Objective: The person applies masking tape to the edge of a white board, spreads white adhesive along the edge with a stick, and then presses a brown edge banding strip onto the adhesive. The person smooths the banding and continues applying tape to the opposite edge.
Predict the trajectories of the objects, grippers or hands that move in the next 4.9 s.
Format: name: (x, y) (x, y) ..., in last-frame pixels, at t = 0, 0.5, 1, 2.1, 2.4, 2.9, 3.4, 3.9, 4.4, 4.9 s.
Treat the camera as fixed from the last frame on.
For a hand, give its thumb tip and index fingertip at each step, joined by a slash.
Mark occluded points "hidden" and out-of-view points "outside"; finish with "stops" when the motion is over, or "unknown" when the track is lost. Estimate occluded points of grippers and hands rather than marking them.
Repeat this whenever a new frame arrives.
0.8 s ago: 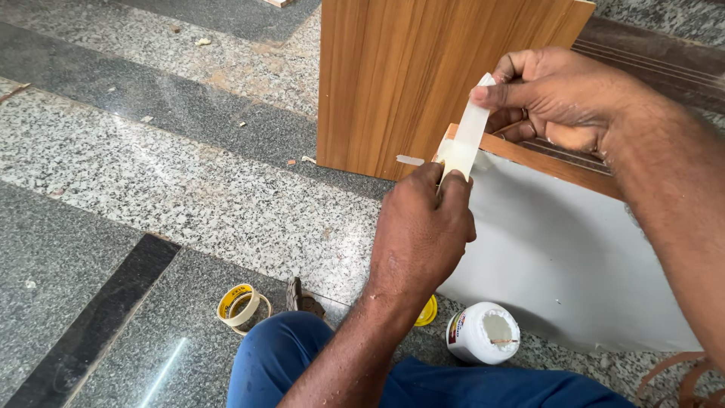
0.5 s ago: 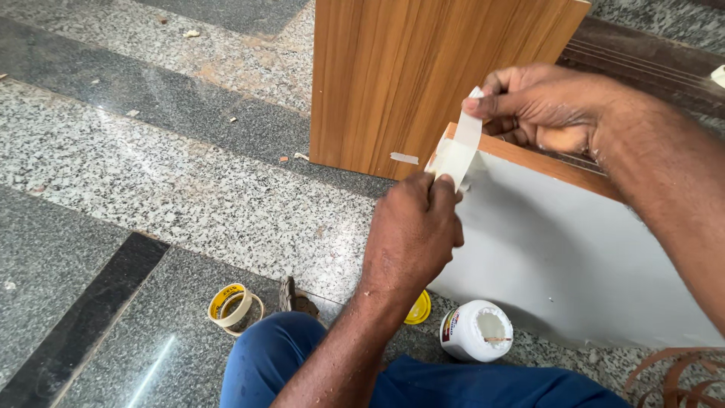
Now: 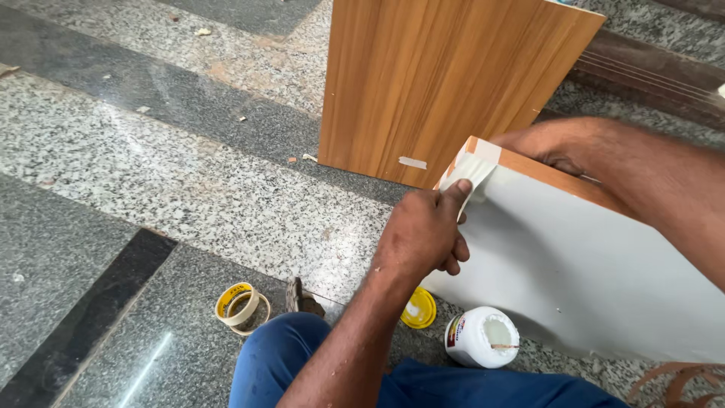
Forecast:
masking tape roll with yellow core: (459, 202) (458, 199) (468, 290) (481, 222) (492, 224) (484, 223) (490, 210) (485, 213) (502, 302) (536, 207)
white board with brown edge banding: (561, 258) (548, 257) (545, 250) (575, 259) (575, 259) (575, 259) (568, 249) (567, 253) (565, 249) (582, 260)
left hand: (465, 180)/(463, 225) (469, 170)/(467, 213) (486, 246)/(498, 275) (494, 222)/(486, 234) (508, 232)/(500, 239) (499, 209)/(495, 245) (504, 190)/(500, 225) (499, 190)/(495, 227) (520, 272)/(525, 301) (574, 244)/(569, 246)
right hand: (474, 145)/(471, 159) (478, 152)/(496, 157) (460, 165)/(496, 142) (503, 130)/(509, 131) (533, 121)/(545, 124) (503, 173)/(495, 186) (527, 159)/(536, 158) (510, 170)/(537, 168) (486, 181)/(525, 153) (572, 210)/(562, 190)

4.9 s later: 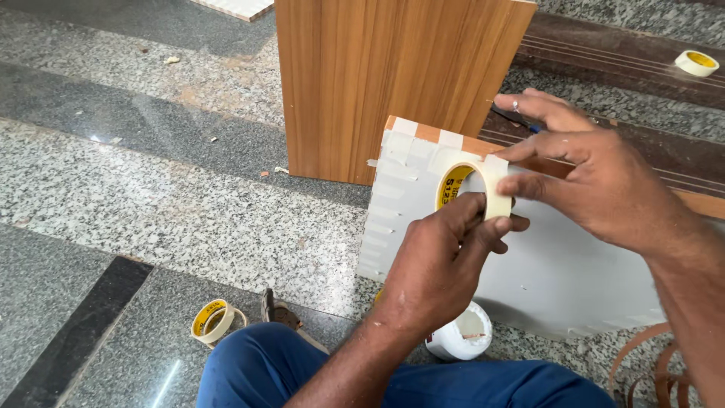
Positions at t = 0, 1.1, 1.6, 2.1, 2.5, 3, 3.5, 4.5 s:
masking tape roll with yellow core: (473, 194) (463, 223) (466, 219) (447, 311) (402, 244) (450, 206) (440, 200) (440, 207)
white board with brown edge banding: (523, 240) (523, 240) (526, 242) (527, 230) (489, 221) (493, 227) stops
left hand: (506, 225)/(506, 227) (472, 199)/(476, 233) (460, 194)/(472, 228) (451, 284)/(463, 309) (412, 266)/(420, 253) (452, 221)/(453, 231) (443, 192)/(457, 219) (443, 180)/(448, 221)
right hand: (507, 192)/(501, 174) (471, 138)/(465, 157) (471, 178)/(498, 160) (521, 205)/(566, 167) (460, 185)/(505, 157) (469, 153)/(472, 153) (456, 119)/(458, 127) (442, 160)/(482, 165)

